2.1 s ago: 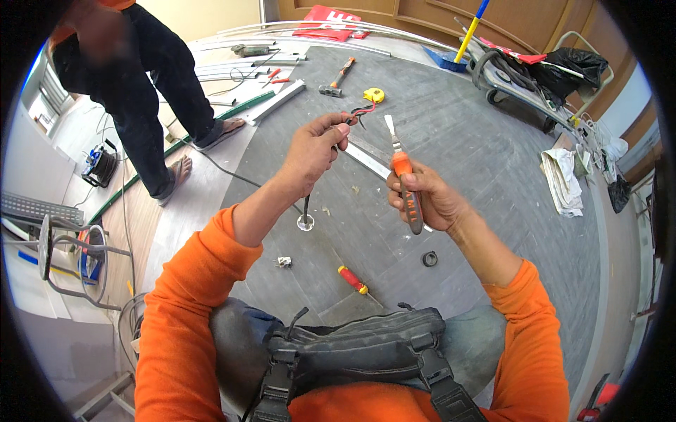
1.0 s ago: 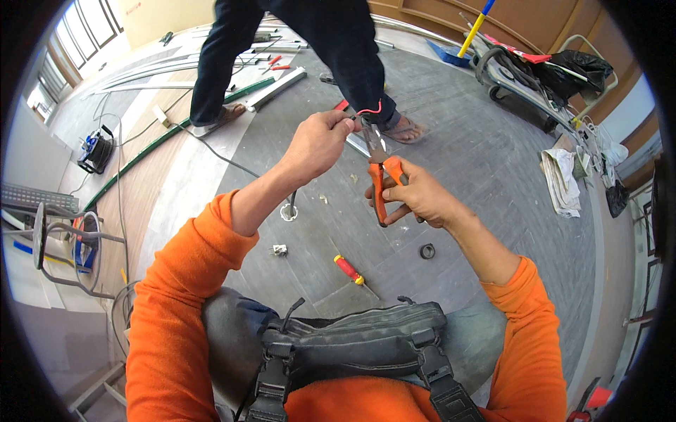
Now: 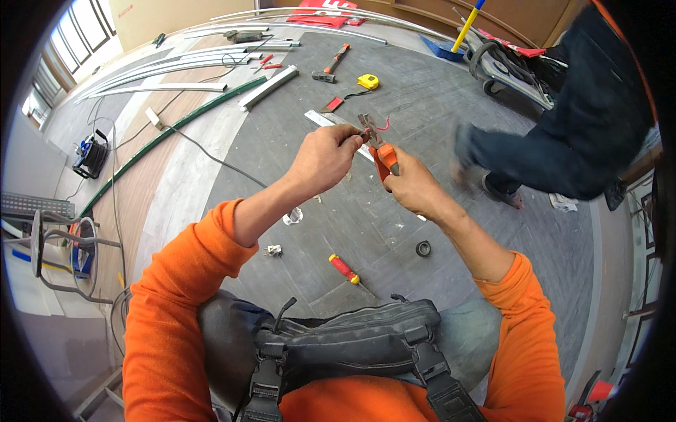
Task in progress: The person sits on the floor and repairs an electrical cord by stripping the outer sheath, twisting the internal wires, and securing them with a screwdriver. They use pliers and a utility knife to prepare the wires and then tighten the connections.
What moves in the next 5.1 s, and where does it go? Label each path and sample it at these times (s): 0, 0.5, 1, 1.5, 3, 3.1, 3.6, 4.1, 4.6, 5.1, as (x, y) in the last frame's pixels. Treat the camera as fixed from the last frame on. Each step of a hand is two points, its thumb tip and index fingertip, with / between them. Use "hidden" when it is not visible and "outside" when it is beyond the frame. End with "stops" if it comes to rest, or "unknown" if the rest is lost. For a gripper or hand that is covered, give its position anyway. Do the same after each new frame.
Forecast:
orange-handled pliers: (381, 154) (380, 151) (384, 154) (386, 170) (408, 187) (398, 189) (375, 179) (375, 184) (374, 237) (369, 233)
black electrical cord with white plug cover: (293, 213) (292, 214) (296, 209) (299, 222) (323, 192) (329, 189) (311, 198) (307, 203) (307, 216) (313, 210)
left hand: (357, 139)/(358, 139) (358, 142)/(359, 142) (361, 145)/(368, 147) (358, 169)/(361, 170) (337, 147)/(355, 151) (340, 148)/(357, 152) (339, 153)/(348, 160) (344, 161)/(345, 167) (332, 180)/(337, 185) (337, 187)/(339, 190)
right hand: (391, 178)/(379, 152) (385, 174)/(379, 145) (379, 171)/(383, 168) (380, 180)/(387, 176) (398, 190)/(398, 191) (390, 201)/(386, 198) (374, 199)/(369, 180) (376, 202)/(374, 187) (377, 255)/(377, 245) (376, 249)/(376, 237)

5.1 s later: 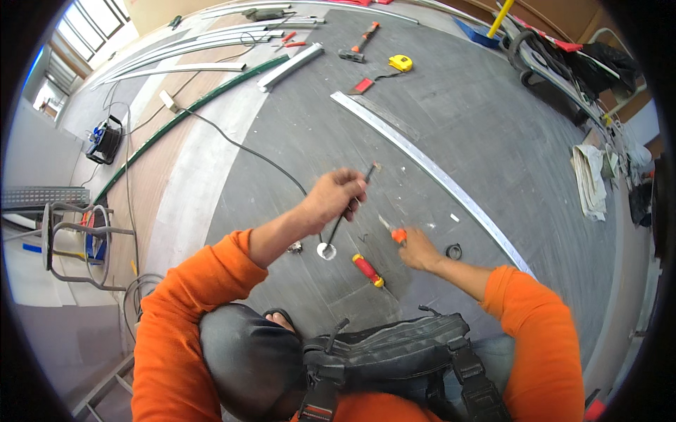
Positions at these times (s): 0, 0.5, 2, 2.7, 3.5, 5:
orange-handled pliers: (396, 233) (395, 259) stops
black electrical cord with white plug cover: (337, 225) (348, 266) (290, 296) stops
left hand: (365, 184)/(366, 187) (376, 237)/(376, 245) unknown
right hand: (402, 248)/(403, 235) (453, 221)/(450, 214) unknown

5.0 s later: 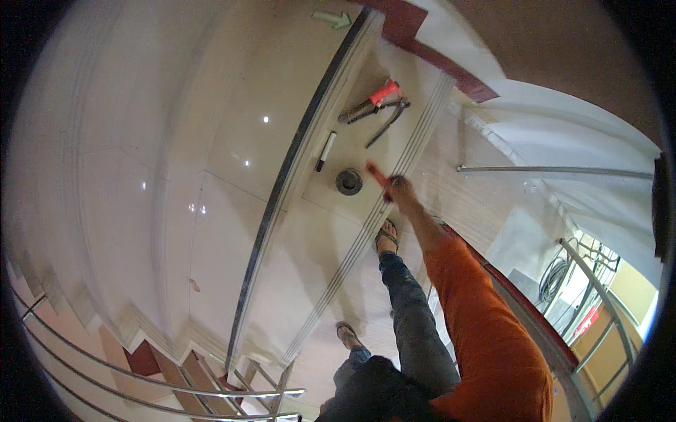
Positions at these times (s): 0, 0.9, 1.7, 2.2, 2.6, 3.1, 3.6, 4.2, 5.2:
black electrical cord with white plug cover: (541, 324) (541, 324) (541, 324) (541, 324) (541, 324) (541, 324) (541, 324) (536, 318) (535, 338)
red utility knife: (379, 177) outside outside outside outside (554, 413) (543, 387) (531, 361) (527, 358)
left hand: (329, 358)/(335, 357) outside outside outside (538, 412)/(532, 413) (549, 397)/(547, 394) (538, 381)/(534, 379) (534, 313)/(536, 311) (528, 342)/(528, 340)
right hand: (380, 180)/(382, 183) outside outside outside (534, 415)/(536, 414) (549, 400)/(546, 398) (538, 380)/(537, 379) (522, 356)/(521, 354) (518, 346)/(516, 347)

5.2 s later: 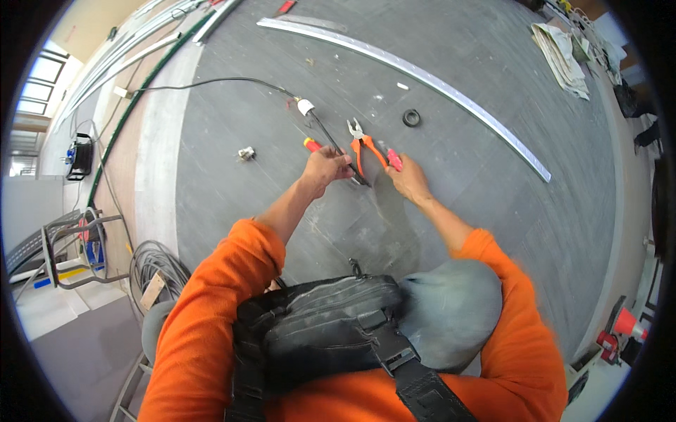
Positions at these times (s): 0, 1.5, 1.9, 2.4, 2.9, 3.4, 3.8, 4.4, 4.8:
black electrical cord with white plug cover: (326, 133) (341, 110) (351, 115) stops
red utility knife: (393, 158) (421, 169) (439, 173) (410, 160) stops
long white trunking strip: (425, 77) (388, 123) (401, 139) stops
left hand: (350, 157)/(346, 155) (369, 127)/(364, 127) (383, 135)/(374, 134) (385, 136)/(376, 135) (387, 137)/(378, 135) (386, 138)/(377, 135) (386, 145)/(376, 139) stops
right hand: (389, 165)/(399, 160) (420, 183)/(429, 167) (434, 180)/(437, 174) (416, 168)/(419, 165) stops

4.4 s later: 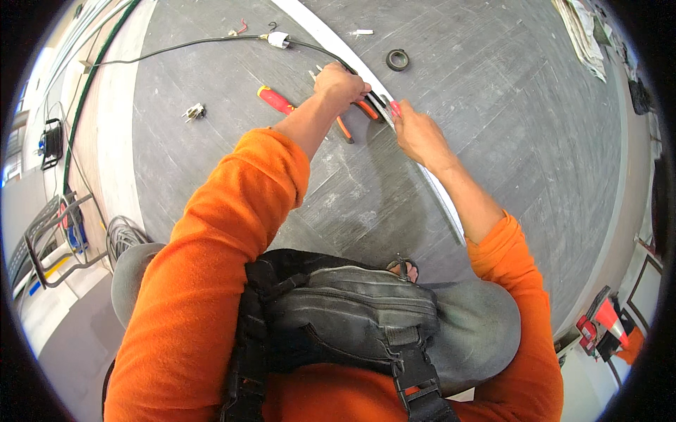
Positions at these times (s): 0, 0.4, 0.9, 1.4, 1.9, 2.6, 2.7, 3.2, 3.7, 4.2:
red utility knife: (395, 109) (393, 109) (393, 110) (390, 107) (392, 110) (406, 126) (413, 133) (389, 106) stops
right hand: (397, 119)/(404, 115) (394, 118)/(402, 115) (394, 119)/(402, 117) (400, 117)/(402, 114) (404, 122)/(407, 118) (411, 139)/(416, 134) (410, 141)/(417, 138) (393, 117)/(400, 113) (394, 115)/(401, 113) (401, 117)/(402, 112)

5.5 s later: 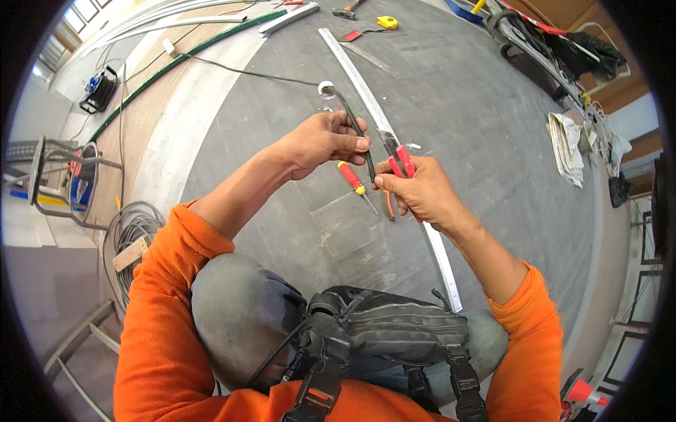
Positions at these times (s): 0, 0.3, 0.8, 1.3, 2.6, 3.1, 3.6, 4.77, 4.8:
black electrical cord with white plug cover: (354, 121) (352, 122) (360, 125) (365, 130) (368, 123) (372, 112) (354, 161) (393, 161) (395, 161)
red utility knife: (400, 164) (389, 170) (398, 172) (398, 170) (410, 157) (423, 148) (393, 195) (446, 162) (451, 162)
left hand: (366, 142)/(363, 131) (366, 148)/(365, 136) (376, 151)/(373, 148) (383, 174)/(371, 176) (388, 155)/(376, 176) (391, 148)/(385, 169) (357, 208)/(346, 217) (401, 179)/(391, 169) (407, 178)/(398, 169)
right hand: (378, 178)/(376, 177) (371, 183)/(375, 189) (378, 180)/(378, 186) (383, 174)/(391, 179) (388, 159)/(386, 170) (403, 146)/(397, 157) (371, 208)/(381, 216) (430, 163)/(428, 165) (437, 162)/(432, 162)

